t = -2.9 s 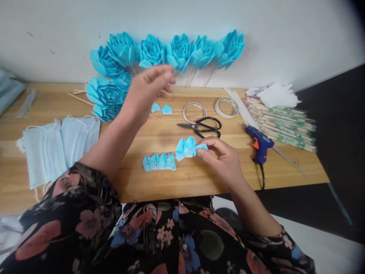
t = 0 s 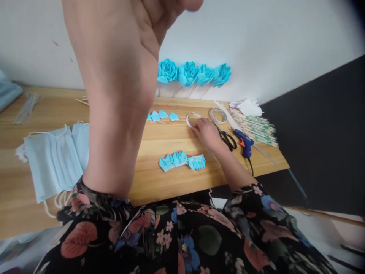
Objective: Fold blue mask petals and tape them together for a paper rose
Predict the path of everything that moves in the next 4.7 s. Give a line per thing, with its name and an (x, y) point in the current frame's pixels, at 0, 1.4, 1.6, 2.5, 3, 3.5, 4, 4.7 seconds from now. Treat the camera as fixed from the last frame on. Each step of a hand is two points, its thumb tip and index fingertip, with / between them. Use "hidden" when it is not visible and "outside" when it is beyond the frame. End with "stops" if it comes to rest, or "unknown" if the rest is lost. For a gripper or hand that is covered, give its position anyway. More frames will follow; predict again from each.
white tape roll: (194, 120) (187, 72) (184, 77) (172, 109) (189, 122) (186, 108) (183, 97) (188, 104)
right hand: (192, 128)/(192, 127) (212, 152)/(208, 151) (208, 153)/(208, 154) (211, 153)/(209, 154) (209, 156)/(206, 156) (208, 156)/(206, 155) (211, 156)/(208, 158) (209, 156)/(206, 154)

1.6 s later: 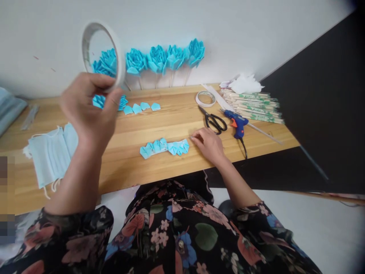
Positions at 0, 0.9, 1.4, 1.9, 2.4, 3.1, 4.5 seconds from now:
white tape roll: (103, 55) (104, 84) (134, 95) (131, 86) (128, 77) (119, 76) (112, 77)
tiny blue scrap: (190, 137) hidden hidden (191, 140) (191, 140) (190, 139) (184, 141)
left hand: (128, 96)/(126, 91) (106, 97)/(111, 96) (124, 107)/(131, 102) unknown
right hand: (192, 138)/(193, 139) (195, 138)/(194, 139) (192, 141)/(190, 141) (191, 141)/(190, 140) (193, 140)/(192, 143) (192, 140)/(190, 139) (151, 110)/(144, 98)

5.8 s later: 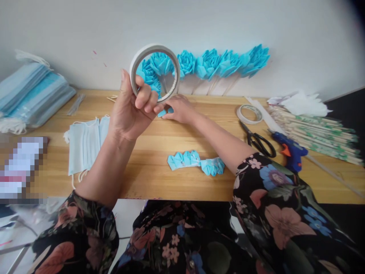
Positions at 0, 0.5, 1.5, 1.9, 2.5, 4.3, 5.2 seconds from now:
white tape roll: (155, 73) (155, 75) (158, 78) (159, 81) (161, 83) (202, 119) (198, 119)
left hand: (118, 66)/(136, 81) (121, 66)/(137, 81) (120, 70)/(138, 85) (125, 71)/(143, 85) (134, 72)/(148, 88) (182, 113)/(175, 132) (193, 128)/(195, 128)
right hand: (162, 117)/(161, 109) (167, 112)/(166, 110) (178, 102)/(175, 98) (175, 113)/(169, 103) (184, 114)/(178, 102) outside (208, 168)/(204, 156)

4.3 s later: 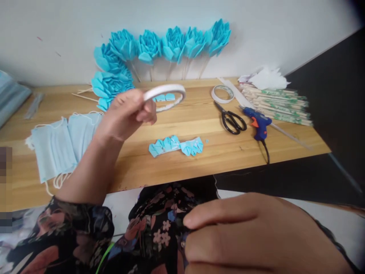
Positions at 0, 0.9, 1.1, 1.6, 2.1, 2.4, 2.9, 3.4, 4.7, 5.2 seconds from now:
blue petal strip: (192, 147) (189, 147) (191, 150) (204, 135) (192, 103) (195, 107) (192, 113) (187, 115) (188, 120) (191, 115)
white tape roll: (164, 97) (167, 100) (165, 96) (166, 95) (139, 83) (139, 84) (149, 88) (152, 90) (154, 93) (166, 110)
left hand: (139, 92)/(142, 115) (164, 111)/(166, 111) (162, 109)/(165, 111) (160, 106)/(158, 110) (100, 61)/(132, 102) (105, 62)/(143, 95) (124, 72)/(151, 98) (130, 77)/(156, 100) (137, 86)/(162, 105) (173, 117)/(175, 106)
right hand: outside (188, 149)/(183, 138) (187, 150)/(189, 149) (195, 125)/(190, 119) (190, 92)/(188, 85) (194, 96)/(191, 89) (192, 102)/(188, 95) (188, 105)/(182, 104) (190, 104)/(176, 99) (197, 97)/(173, 103)

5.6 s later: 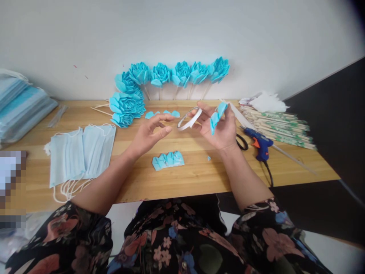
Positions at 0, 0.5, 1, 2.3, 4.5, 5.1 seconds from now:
blue petal strip: (217, 117) (214, 117) (236, 107) (181, 132) (185, 132) (181, 128)
white tape roll: (190, 119) (180, 115) hidden (186, 126) stops
left hand: (175, 128)/(176, 121) (173, 126)/(172, 127) unknown
right hand: (222, 100)/(194, 106) (224, 99)/(192, 107) (245, 94)/(217, 96) (186, 131)/(181, 116) (188, 122)/(181, 117) (185, 129)/(181, 117)

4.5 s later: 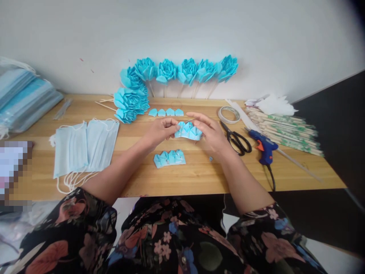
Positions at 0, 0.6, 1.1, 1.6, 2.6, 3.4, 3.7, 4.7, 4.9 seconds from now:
blue petal strip: (188, 131) (185, 127) (181, 132) (186, 135) (178, 133) stops
white tape roll: (189, 125) (189, 125) (189, 125) (189, 125) (189, 125) (189, 125) (204, 132) (192, 108) (189, 105)
black-handled scissors: (235, 139) (235, 139) (235, 139) (235, 139) (235, 139) (235, 139) (235, 139) (231, 141) (225, 137)
left hand: (182, 127)/(179, 130) (180, 118)/(180, 115) (184, 127)/(180, 127) (185, 131)/(182, 130) (175, 125)/(172, 130) (198, 139)/(198, 142) (202, 141)/(199, 144) (188, 113)/(188, 121) (184, 111)/(185, 119)
right hand: (192, 121)/(185, 115) (188, 128)/(185, 115) (186, 133)/(181, 117) (187, 131)/(181, 117) (206, 130)/(204, 135) (214, 163)/(207, 162) (259, 199)/(249, 197) (233, 144)/(211, 131) (249, 132)/(200, 132)

